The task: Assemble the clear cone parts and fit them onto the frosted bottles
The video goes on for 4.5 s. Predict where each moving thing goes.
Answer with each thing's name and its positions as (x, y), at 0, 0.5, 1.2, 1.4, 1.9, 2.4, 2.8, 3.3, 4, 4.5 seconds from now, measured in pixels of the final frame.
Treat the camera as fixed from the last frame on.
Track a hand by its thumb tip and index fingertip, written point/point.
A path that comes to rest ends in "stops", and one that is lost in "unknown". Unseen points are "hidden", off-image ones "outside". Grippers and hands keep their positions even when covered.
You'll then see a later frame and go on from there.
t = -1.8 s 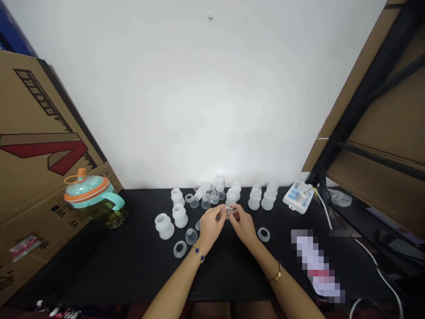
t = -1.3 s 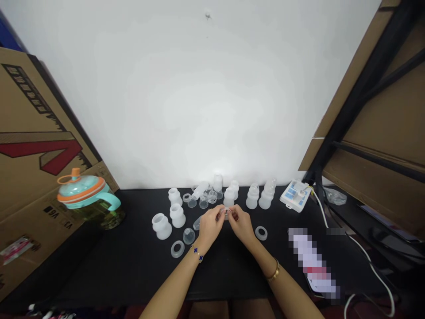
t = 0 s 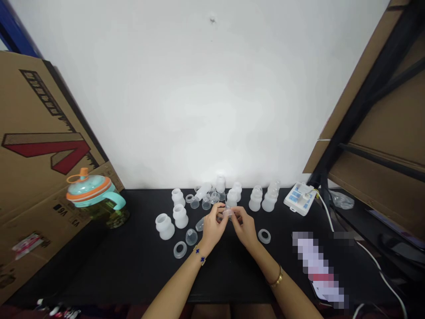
clear cone nozzle with screw collar: (228, 213) (229, 212) (229, 215) (230, 214) (229, 213) (228, 212) (228, 215) (237, 209) (243, 208) hidden
right hand: (232, 213)/(229, 211) (231, 212)/(232, 216) (230, 212)/(233, 215) (231, 212)/(233, 213) (230, 214)/(232, 212) (233, 208)/(232, 205) (232, 209)/(228, 209) (240, 204)/(238, 204) (245, 202)/(241, 200) (233, 207)/(227, 201)

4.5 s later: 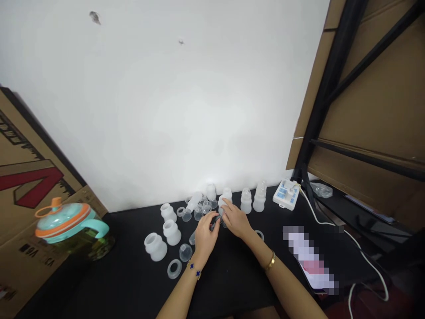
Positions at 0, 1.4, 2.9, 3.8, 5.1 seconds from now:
frosted plastic bottle: (222, 205) (217, 221) (215, 219) (221, 220) (223, 227)
left hand: (218, 219)/(219, 213) (223, 220)/(215, 209) (216, 214)/(215, 211) (227, 225)/(221, 213) (230, 226)/(226, 217)
right hand: (225, 212)/(219, 207) (237, 206)/(230, 206) (233, 208)/(231, 207) (239, 202)/(237, 201) (235, 205)/(232, 204)

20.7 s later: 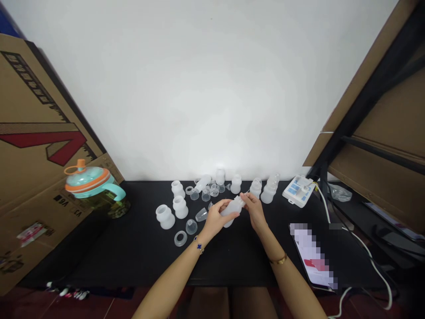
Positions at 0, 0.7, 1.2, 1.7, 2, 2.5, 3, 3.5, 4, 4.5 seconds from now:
left hand: (239, 214)/(235, 203) (232, 204)/(237, 205) (234, 206)/(237, 205) (236, 210)/(236, 202) (237, 211)/(234, 201) (235, 212)/(231, 200) (234, 212)/(229, 202) (237, 213)/(232, 204) (230, 205)/(238, 210) (233, 212)/(240, 213)
right hand: (241, 193)/(242, 201) (242, 193)/(236, 194) (241, 194)/(236, 194) (241, 194)/(236, 194) (240, 194)/(236, 194) (240, 194)/(236, 194) (238, 195)/(235, 195) stops

